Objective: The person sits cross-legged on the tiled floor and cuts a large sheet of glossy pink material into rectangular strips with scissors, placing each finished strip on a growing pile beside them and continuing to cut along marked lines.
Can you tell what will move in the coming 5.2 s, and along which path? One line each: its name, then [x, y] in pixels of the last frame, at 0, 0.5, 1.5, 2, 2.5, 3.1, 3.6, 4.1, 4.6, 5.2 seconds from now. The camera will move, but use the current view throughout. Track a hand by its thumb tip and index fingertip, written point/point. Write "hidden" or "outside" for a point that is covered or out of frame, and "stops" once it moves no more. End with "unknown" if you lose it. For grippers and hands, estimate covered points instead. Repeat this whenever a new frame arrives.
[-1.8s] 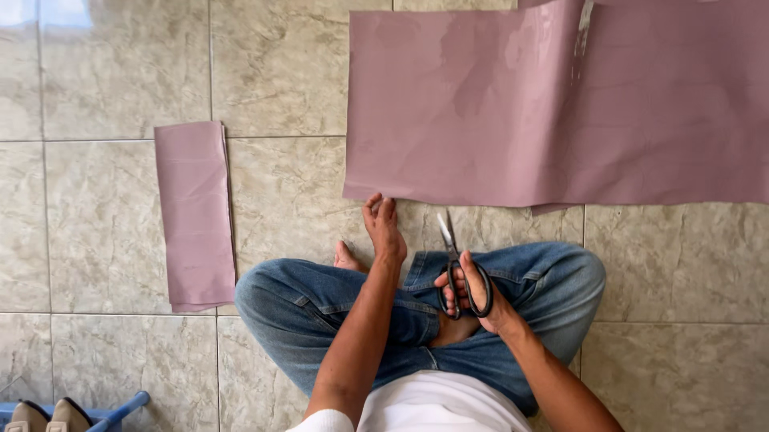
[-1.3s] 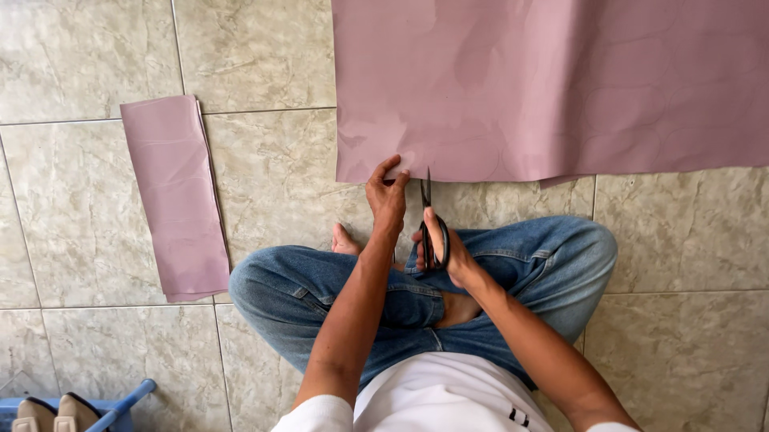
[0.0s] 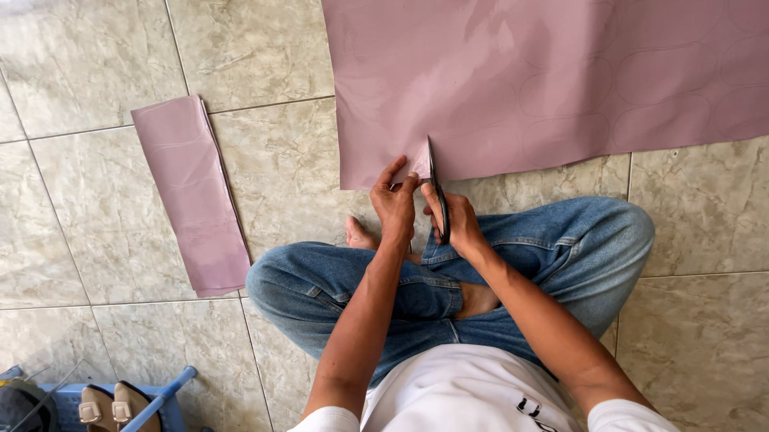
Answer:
black-handled scissors: [436, 190] [433, 165] [429, 121] [427, 100] [425, 82] [422, 59] [420, 33] [419, 19] outside [477, 148]
large glossy pink sheet: [547, 82] [541, 80] [538, 74] [540, 62] [540, 62] [547, 52] [572, 45] [569, 38] stops
glossy pink strip: hidden hidden hidden hidden hidden [374, 84] [375, 86] [377, 98] [249, 158] [199, 176]
left hand: [414, 175]/[404, 158] [412, 177]/[401, 160] [411, 181]/[400, 163] [408, 184]/[397, 165] [405, 186]/[394, 167] [402, 192]/[391, 173] [404, 196]/[393, 178] [407, 211]/[399, 191] [262, 241]/[222, 212] [236, 241]/[213, 236]
right hand: [428, 182]/[428, 213] [423, 159]/[427, 191] [418, 110]/[428, 156] [417, 90]/[430, 135] [416, 67]/[431, 110] [409, 40]/[431, 85] [404, 14]/[431, 61] [404, 17]/[426, 46] [350, 19]/[361, 13] [458, 162]/[469, 169]

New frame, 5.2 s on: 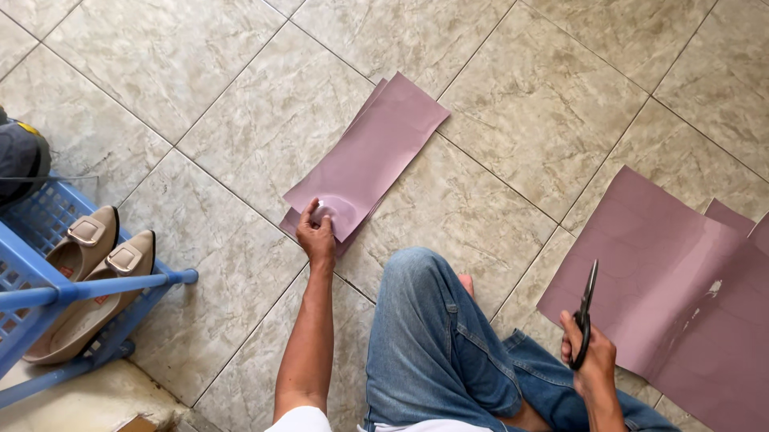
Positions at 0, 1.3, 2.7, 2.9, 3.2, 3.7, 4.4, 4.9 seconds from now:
black-handled scissors: [584, 317] [563, 314] outside outside [746, 387] [696, 294] [595, 336] [527, 317]
large glossy pink sheet: [667, 300] [667, 300] [727, 313] [673, 249] [647, 237] [648, 238] [664, 264] [637, 260]
glossy pink strip: [367, 156] hidden hidden hidden [351, 161] stops
left hand: [327, 216]/[315, 196] [529, 282]/[542, 296] unknown
right hand: [563, 314]/[562, 324] [586, 348]/[575, 342] outside outside [725, 372]/[728, 382] [675, 283]/[750, 304] [594, 336]/[571, 345] [536, 308]/[503, 328]

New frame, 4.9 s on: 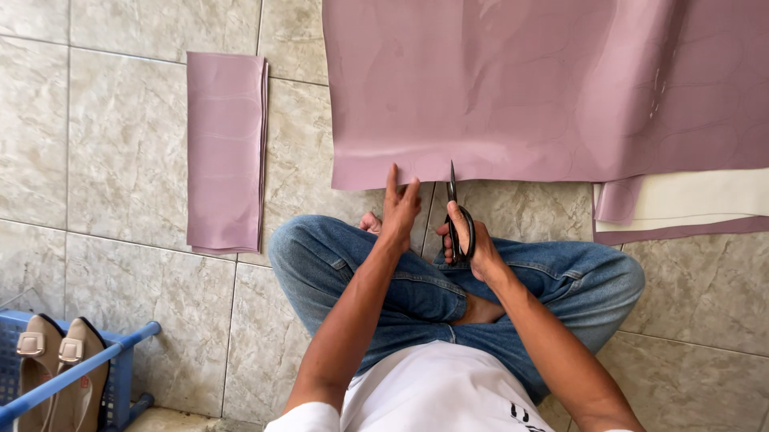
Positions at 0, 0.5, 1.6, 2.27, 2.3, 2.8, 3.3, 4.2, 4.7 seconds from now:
black-handled scissors: [455, 214] [426, 223] [418, 207] [410, 187] [410, 187] [405, 167] [404, 149] [400, 114] [403, 93]
large glossy pink sheet: [547, 90] [515, 113] [496, 133] [486, 130] [486, 128] [484, 120] [483, 114] [496, 96] [570, 77]
left hand: [414, 182]/[394, 168] [402, 185]/[391, 169] [400, 196]/[388, 180] [396, 198]/[384, 181] [396, 197]/[385, 181] [392, 199]/[381, 180] [390, 201]/[379, 182] [385, 203]/[375, 184] [380, 197]/[362, 174]
right hand: [454, 203]/[442, 234] [425, 215]/[415, 249] [413, 198]/[409, 237] [403, 176]/[401, 214] [403, 176]/[402, 214] [397, 155]/[404, 196] [394, 139]/[409, 180] [389, 105]/[409, 146] [391, 76]/[406, 117]

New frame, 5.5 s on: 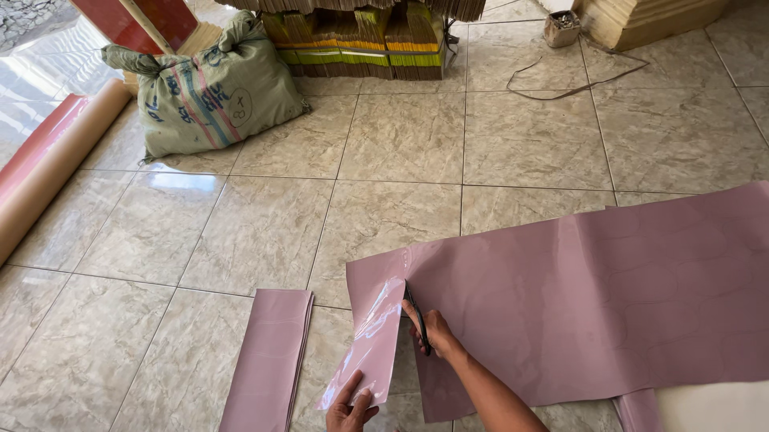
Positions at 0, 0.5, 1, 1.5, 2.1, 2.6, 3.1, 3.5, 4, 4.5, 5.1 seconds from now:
black-handled scissors: [417, 318] [418, 323] [411, 318] [409, 309] [405, 295] [428, 314] [480, 380] [478, 403] [506, 406] [458, 417] outside
large glossy pink sheet: [589, 306] [569, 307] [542, 310] [533, 311] [598, 303] stops
glossy pink strip: [373, 330] [369, 333] [375, 342] [373, 343] [372, 349] [305, 321] [274, 365] [272, 370] [265, 373] stops
left hand: [366, 393]/[361, 375] [368, 405]/[360, 383] [393, 427]/[384, 403] [391, 430]/[381, 406] outside/[380, 415] [285, 379]/[271, 345] outside outside outside [447, 390]/[456, 379] [465, 411]/[488, 415]
right hand: [404, 303]/[416, 334] [403, 310]/[417, 341] [400, 308]/[418, 342] [396, 298]/[418, 327] [393, 283]/[412, 311] [416, 312]/[429, 338] [467, 377]/[479, 405] [464, 405]/[485, 427] [491, 412]/outside outside outside

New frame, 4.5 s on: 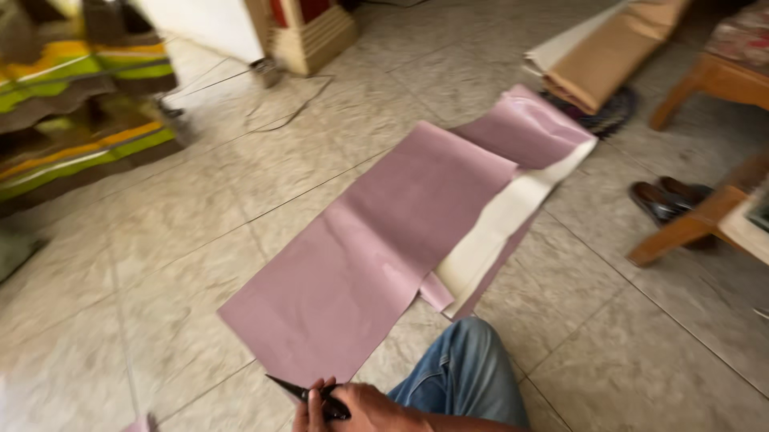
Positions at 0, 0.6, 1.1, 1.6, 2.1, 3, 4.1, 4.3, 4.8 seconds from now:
black-handled scissors: [312, 397] [357, 387] [457, 269] [450, 269] [443, 273] [373, 398] [347, 405] [348, 407] [341, 399]
large glossy pink sheet: [367, 246] [367, 246] [378, 261] [388, 252] [389, 244] [375, 242] [375, 282] [375, 285] [370, 286]
left hand: [312, 388]/[318, 375] [324, 389]/[346, 378] [322, 411]/[322, 411] [313, 402]/[304, 405] [300, 398]/[268, 410] [315, 375]/[287, 374] [328, 394]/[314, 387] [327, 395]/[314, 387] [323, 399]/[313, 394]
right hand: [327, 416]/[333, 398] [356, 409]/[361, 411] [439, 267]/[444, 277] [427, 272]/[435, 270] [423, 274]/[432, 273] [364, 392]/[382, 422] [334, 400]/outside [336, 403]/outside [330, 395]/[352, 426]

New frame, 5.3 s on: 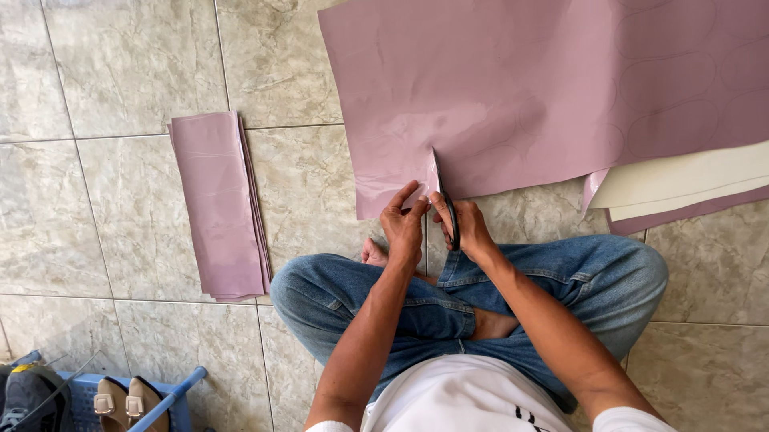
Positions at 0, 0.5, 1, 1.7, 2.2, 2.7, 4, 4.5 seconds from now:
black-handled scissors: [443, 198] [437, 173] [433, 154] [426, 134] [419, 113] [412, 80] [415, 109] [573, 147]
large glossy pink sheet: [547, 90] [544, 85] [539, 83] [545, 73] [543, 60] [554, 46] [650, 46] [650, 46]
glossy pink strip: hidden hidden hidden hidden [371, 124] [371, 129] hidden [480, 171]
left hand: [424, 200]/[415, 183] [422, 203]/[413, 187] [418, 206]/[409, 188] [411, 212]/[400, 195] [406, 215]/[397, 198] [401, 222]/[393, 205] unknown
right hand: [434, 191]/[438, 223] [427, 166]/[438, 205] [423, 143]/[434, 188] [412, 119]/[431, 161] [405, 99]/[429, 140] [397, 68]/[419, 111] [396, 124]/[412, 129] [535, 149]/[542, 160]

